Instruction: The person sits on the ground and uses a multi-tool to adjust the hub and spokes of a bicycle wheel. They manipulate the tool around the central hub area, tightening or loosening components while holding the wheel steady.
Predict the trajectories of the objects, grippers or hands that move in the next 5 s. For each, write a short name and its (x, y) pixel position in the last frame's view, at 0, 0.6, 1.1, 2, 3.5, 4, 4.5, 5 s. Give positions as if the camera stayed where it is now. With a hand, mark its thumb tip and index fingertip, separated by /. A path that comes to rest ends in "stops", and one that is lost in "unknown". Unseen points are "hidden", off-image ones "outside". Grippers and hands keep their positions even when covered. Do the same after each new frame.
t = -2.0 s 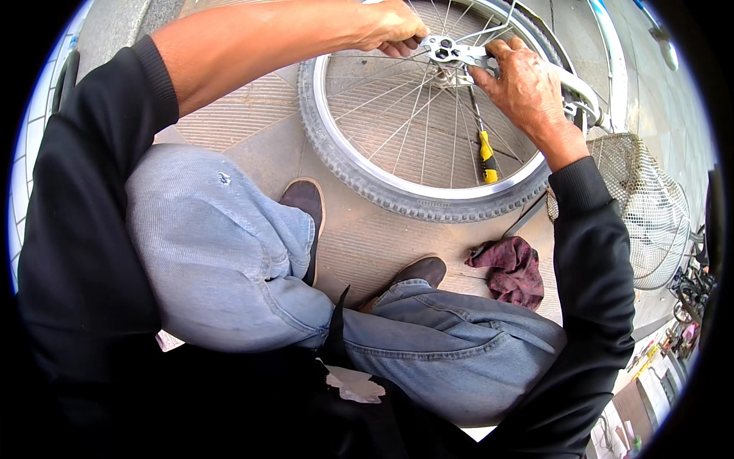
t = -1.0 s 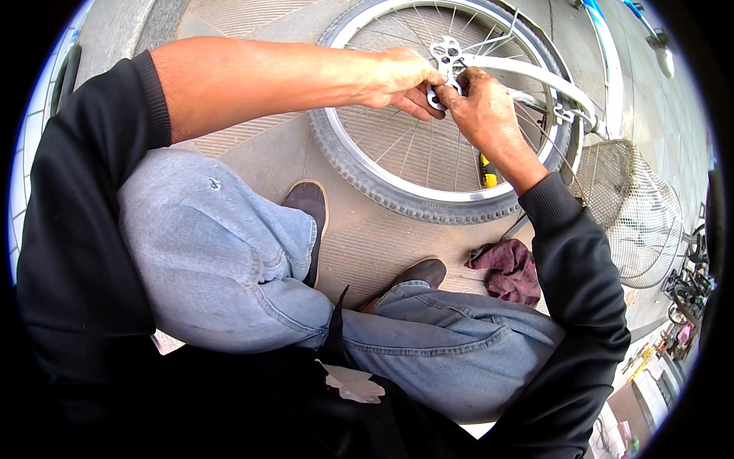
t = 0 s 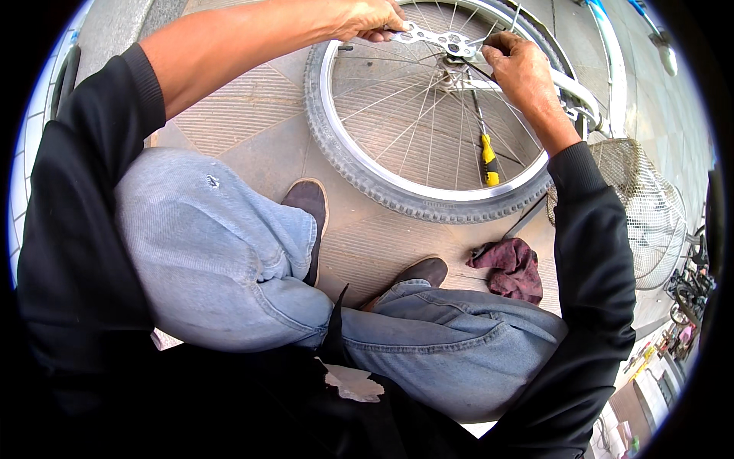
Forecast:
silver multi-hole wrench: (434, 39) (441, 32) (455, 33) (466, 53) (440, 66) (427, 47) (430, 34) (443, 34)
left hand: (400, 28)/(399, 31) (421, 8)/(424, 2) outside outside/(509, 20) (445, 95)/(431, 99) (395, 52)/(390, 54) (389, 24)/(392, 27) (413, 10)/(416, 10)
right hand: (483, 46)/(484, 44) (491, 36)/(490, 28) (493, 37)/(493, 28) (500, 47)/(509, 41) (446, 85)/(446, 95) (474, 56)/(473, 62) (485, 43)/(487, 39) (483, 44)/(481, 33)

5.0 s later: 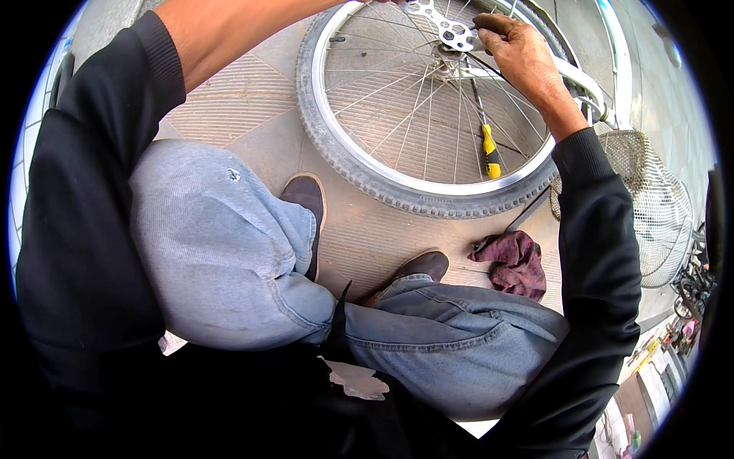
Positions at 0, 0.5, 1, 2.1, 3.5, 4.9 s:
silver multi-hole wrench: (439, 22) (448, 20) (467, 33) (464, 42) (453, 56) (422, 47)
left hand: outside outside (503, 11)/(501, 14) (532, 2)/(529, 17) (449, 78)/(434, 93) (415, 60)/(405, 67)
right hand: (480, 31)/(477, 20) (481, 33)/(479, 23) (500, 28)/(505, 25) (515, 37)/(511, 41) (469, 83)/(483, 91) (408, 114)/(415, 98)

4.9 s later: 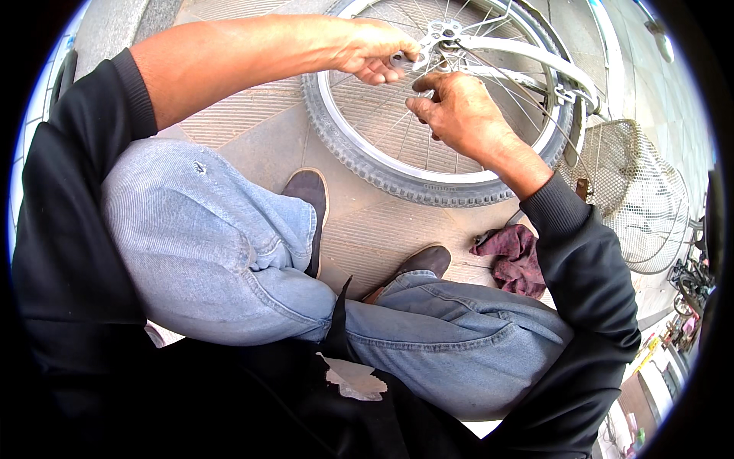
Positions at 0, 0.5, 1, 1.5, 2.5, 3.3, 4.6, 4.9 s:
silver multi-hole wrench: (427, 45) (425, 27) (439, 23) (458, 26) hidden (459, 50) (435, 44) (427, 35)
left hand: (419, 57)/(410, 64) (395, 28)/(389, 31) (408, 9)/(405, 9) outside/(467, 1) (524, 63)/(517, 54) (480, 94)/(505, 89) (437, 76)/(407, 40) (412, 59)/(392, 37)
right hand: (414, 106)/(420, 92) (453, 76)/(457, 76) (492, 55)/(494, 54) (513, 52)/(514, 53) (528, 69)/(528, 74) (504, 66)/(508, 72) (498, 64)/(501, 77) (498, 64)/(501, 75)

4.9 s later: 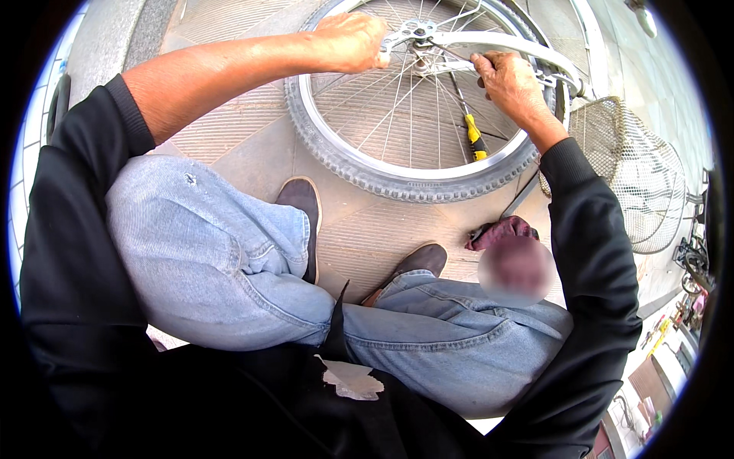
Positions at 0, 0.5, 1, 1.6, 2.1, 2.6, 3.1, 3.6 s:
silver multi-hole wrench: (400, 37) (401, 32) (404, 31) (407, 27) (412, 24) stops
left hand: (388, 61)/(367, 42) (382, 51)/(359, 39) (385, 38)/(379, 46) (363, 28)/(360, 35) (379, 15)/(376, 19) (390, 11)/(389, 14) (418, 5)/(412, 14) (426, 5)/(422, 9)
right hand: (473, 57)/(479, 69) (473, 56)/(480, 65) (449, 41)/(447, 25) (440, 38)/(442, 24) (449, 43)/(449, 35) (445, 46)/(447, 42) (474, 69)/(480, 72) (471, 66)/(475, 67)

